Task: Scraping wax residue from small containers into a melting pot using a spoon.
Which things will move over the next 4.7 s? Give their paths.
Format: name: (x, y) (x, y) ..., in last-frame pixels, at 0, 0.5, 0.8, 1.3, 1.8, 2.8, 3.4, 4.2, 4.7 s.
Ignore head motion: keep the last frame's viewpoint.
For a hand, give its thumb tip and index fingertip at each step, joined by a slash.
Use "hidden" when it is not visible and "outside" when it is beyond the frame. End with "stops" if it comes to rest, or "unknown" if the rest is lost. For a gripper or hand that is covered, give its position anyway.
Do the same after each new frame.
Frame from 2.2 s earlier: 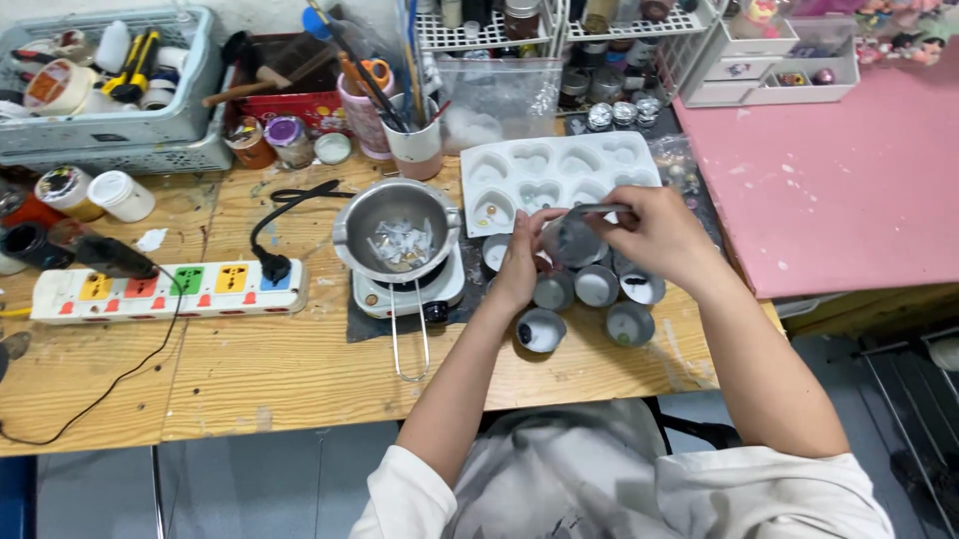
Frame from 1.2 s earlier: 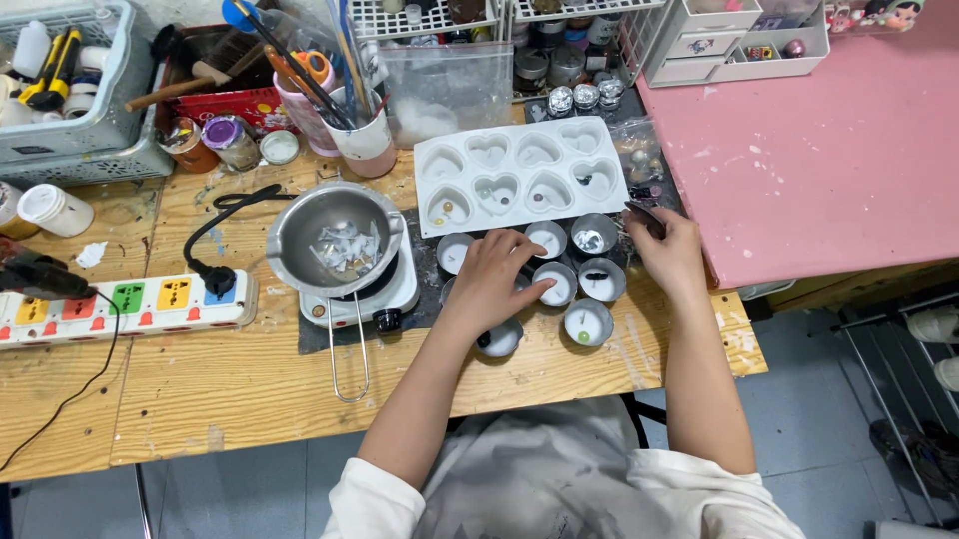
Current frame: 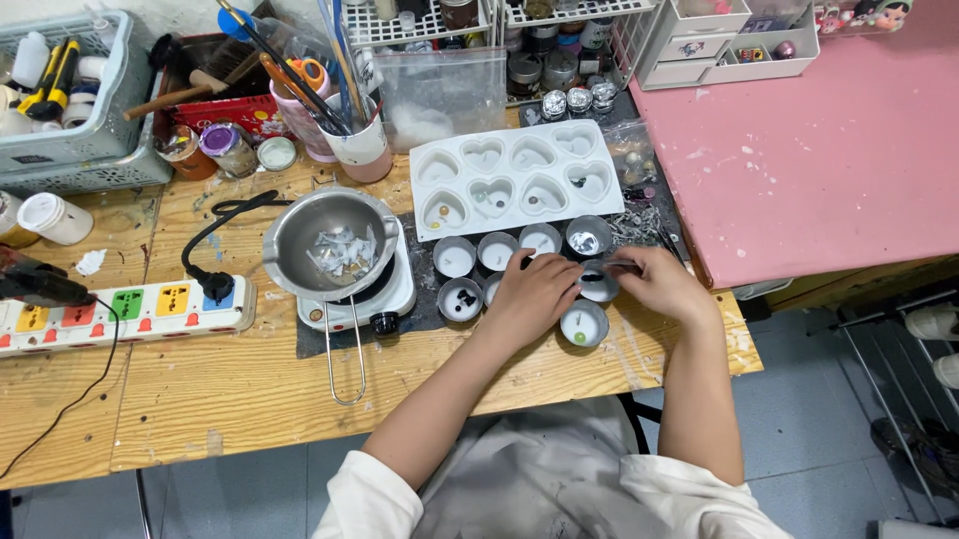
metal spoon: (617, 266) (626, 267) (607, 238) (570, 204) (548, 213) (532, 217) (672, 176) (584, 158) (501, 230)
small round metal candle tin: (598, 281) (612, 276) (575, 251) (518, 225) (510, 224) (500, 220) (500, 228) (497, 231) (477, 218)
left hand: (579, 295)/(581, 270) (583, 274)/(589, 259) (559, 241)/(575, 226) (483, 209)/(514, 203) (472, 205)/(505, 202) (469, 208)/(493, 203) (464, 205)/(493, 203) (460, 209)/(500, 208) (437, 205)/(469, 206)
right hand: (619, 278)/(608, 265) (639, 277)/(626, 258) (599, 246)/(593, 230) (542, 212)/(539, 193) (530, 222)/(517, 201) (524, 227)/(510, 204) (651, 194)/(654, 182) (589, 168)/(583, 160) (519, 226)/(507, 212)

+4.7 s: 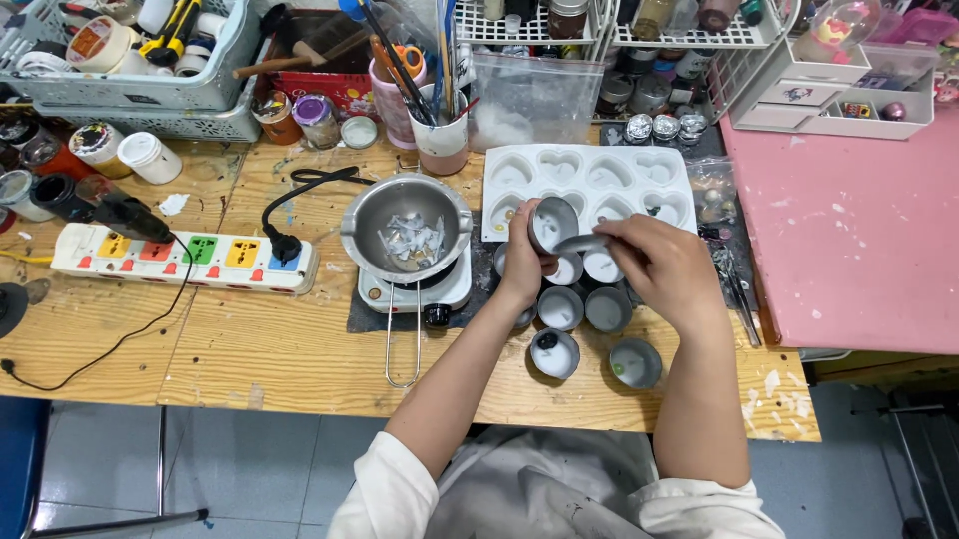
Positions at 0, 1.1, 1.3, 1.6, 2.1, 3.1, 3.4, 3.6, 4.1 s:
metal spoon: (590, 243) (573, 224) (576, 228) (602, 237) (614, 226) (612, 252) (619, 259) (625, 261) (616, 257)
left hand: (520, 206)/(550, 213) (517, 202)/(553, 217) (515, 203)/(553, 212) (514, 203)/(555, 214) (516, 205)/(555, 220) (523, 208)/(562, 223) (532, 212)/(568, 228) (529, 211)/(564, 226) (527, 208)/(560, 223)
right hand: (610, 243)/(601, 226) (619, 257)/(590, 199) (624, 259)/(597, 194) (642, 262)/(636, 227) (615, 233)/(606, 219) (623, 259)/(616, 251) stops

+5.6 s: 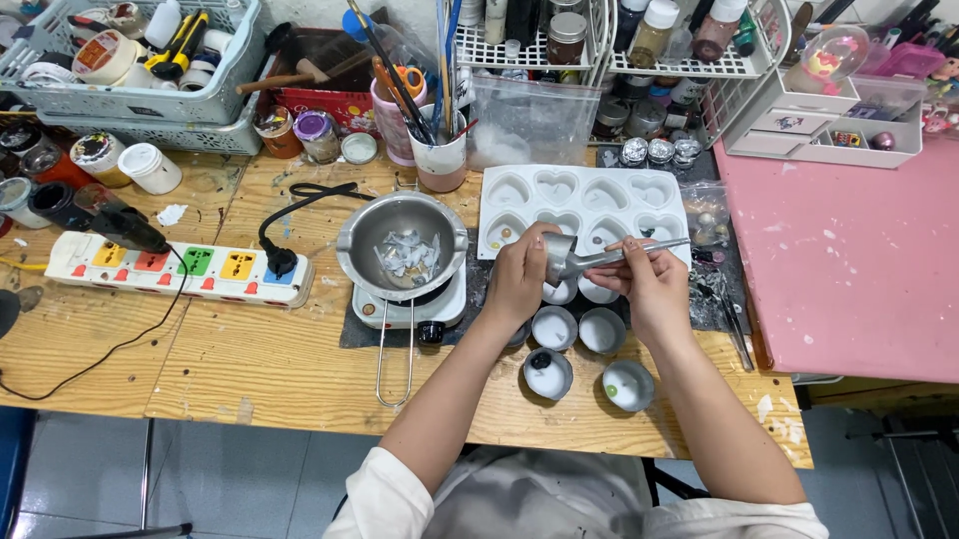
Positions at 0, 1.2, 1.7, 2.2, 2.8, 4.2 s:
metal spoon: (617, 253) (430, 231) (503, 215) (585, 262) (591, 278) (619, 290)
small round metal candle tin: (554, 256) hidden (547, 253) (550, 252) (549, 260) (559, 276)
left hand: (540, 236)/(559, 235) (539, 250)/(548, 233) (531, 225)/(560, 251) (517, 225)/(557, 239) (522, 227)/(557, 243) (550, 241)/(566, 269)
right hand: (631, 239)/(609, 249) (457, 251)/(434, 234) (519, 221)/(502, 210) (605, 279)/(599, 271) (593, 284)/(581, 271) (620, 289)/(606, 278)

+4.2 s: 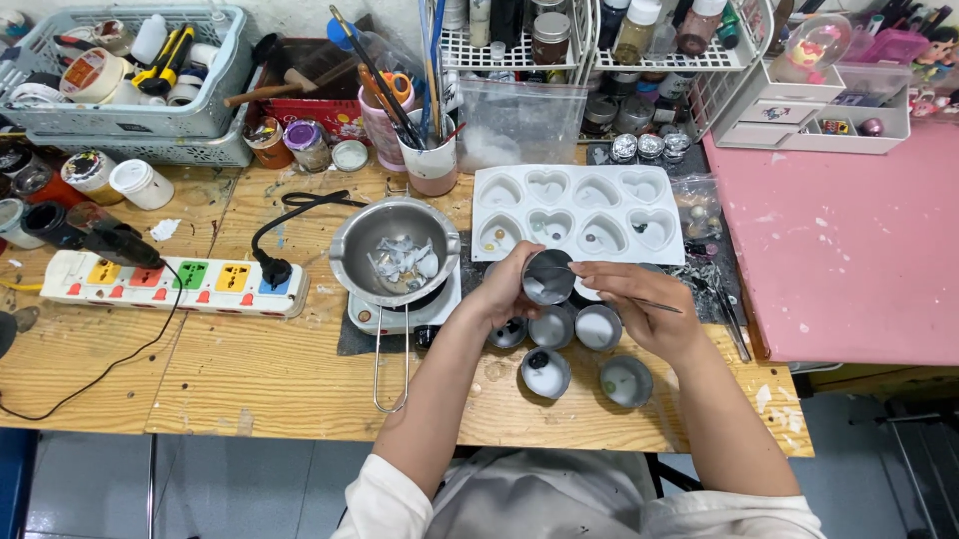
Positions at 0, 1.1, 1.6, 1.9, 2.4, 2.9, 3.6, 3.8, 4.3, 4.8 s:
metal spoon: (602, 289) (624, 254) (611, 256) (617, 252) (612, 251) (586, 263) (624, 297) (619, 304) (610, 305) (609, 282)
small round metal candle tin: (547, 277) (553, 272) (550, 263) (552, 264) (547, 256) (542, 255) (557, 265) (555, 264) (560, 267) (562, 268)
left hand: (537, 242)/(554, 269) (537, 252)/(556, 244) (529, 238)/(555, 267) (529, 237)/(555, 247) (523, 233)/(551, 238) (508, 231)/(544, 242) (528, 234)/(562, 246) (527, 234)/(560, 244) (537, 235)/(556, 263) (537, 237)/(556, 261)
right hand: (603, 288)/(589, 278) (631, 242)/(610, 247) (623, 247)/(604, 246) (631, 235)/(612, 241) (626, 244)/(606, 244) (583, 265)/(574, 252) (581, 264)/(581, 258) (580, 260)/(579, 251) (581, 272)/(572, 250) (597, 258)/(574, 255)

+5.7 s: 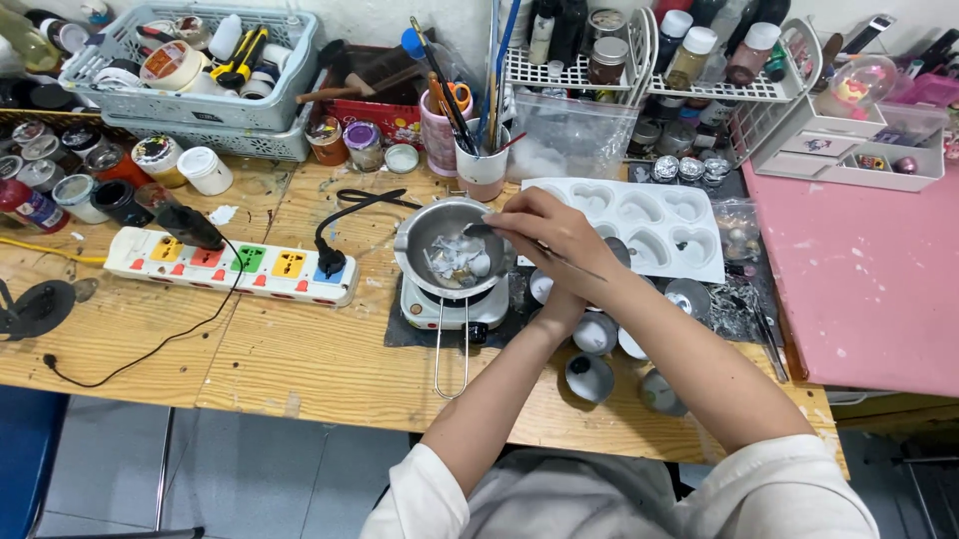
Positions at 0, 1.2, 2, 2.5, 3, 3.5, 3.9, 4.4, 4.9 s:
metal spoon: (527, 243) (671, 311) (653, 280) (630, 266) (613, 271) (621, 273) (633, 273) (615, 271) (626, 273)
small round metal candle tin: (611, 255) (608, 270) (606, 261) (607, 264) (602, 276) stops
left hand: (589, 255)/(599, 243) (584, 239)/(614, 266) (563, 245)/(608, 242) (572, 240)/(613, 240) (571, 248)/(611, 255) (575, 249)/(614, 260) (566, 241)/(609, 252) (572, 245)/(607, 255) (580, 245)/(617, 259)
right hand: (510, 240)/(491, 220) (658, 322)/(651, 297) (659, 290)/(662, 283) (659, 285)/(662, 276) (650, 294)/(646, 278) (658, 295)/(655, 283) (678, 297)/(672, 283) (648, 284)/(649, 278) (629, 288)/(652, 295)

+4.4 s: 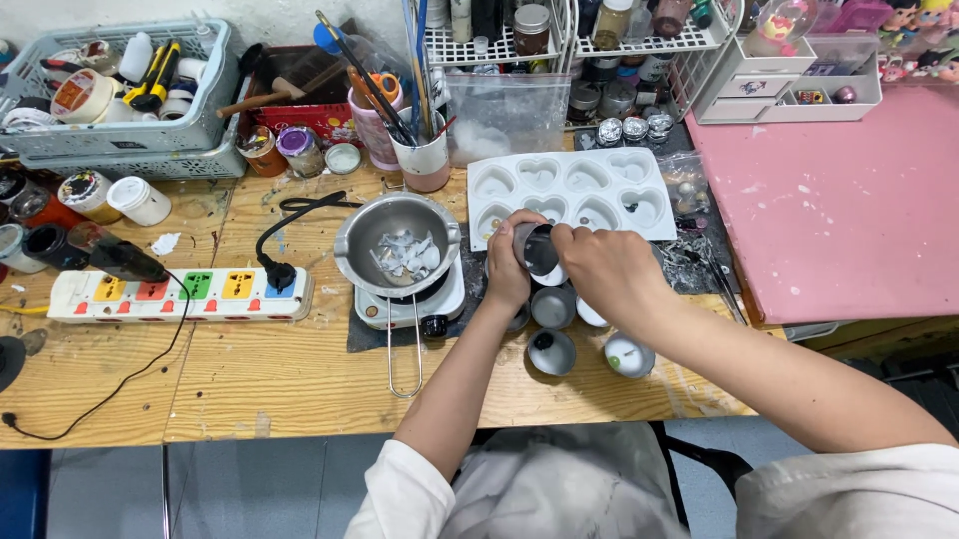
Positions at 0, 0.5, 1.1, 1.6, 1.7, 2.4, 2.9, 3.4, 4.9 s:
metal spoon: (545, 244) (556, 244) (478, 208) (408, 210) (417, 206) (556, 231) (554, 248) (551, 247) (563, 225)
small round metal candle tin: (536, 249) (543, 247) hidden hidden hidden (543, 238) (545, 253) (547, 258) (558, 226)
left hand: (504, 225)/(541, 228) (512, 223)/(552, 231) (520, 229)/(540, 251) (549, 248)/(545, 226) (539, 239)/(540, 222) (508, 218)/(542, 219) (515, 226)/(548, 235) (529, 228)/(559, 235) (532, 214)/(570, 210)
right hand: (579, 251)/(578, 245) (561, 258)/(586, 261) (487, 216)/(497, 210) (416, 225)/(432, 191) (434, 216)/(448, 192) (592, 238)/(594, 236) (586, 255)/(583, 250) (583, 258)/(587, 259) (598, 238)/(601, 234)

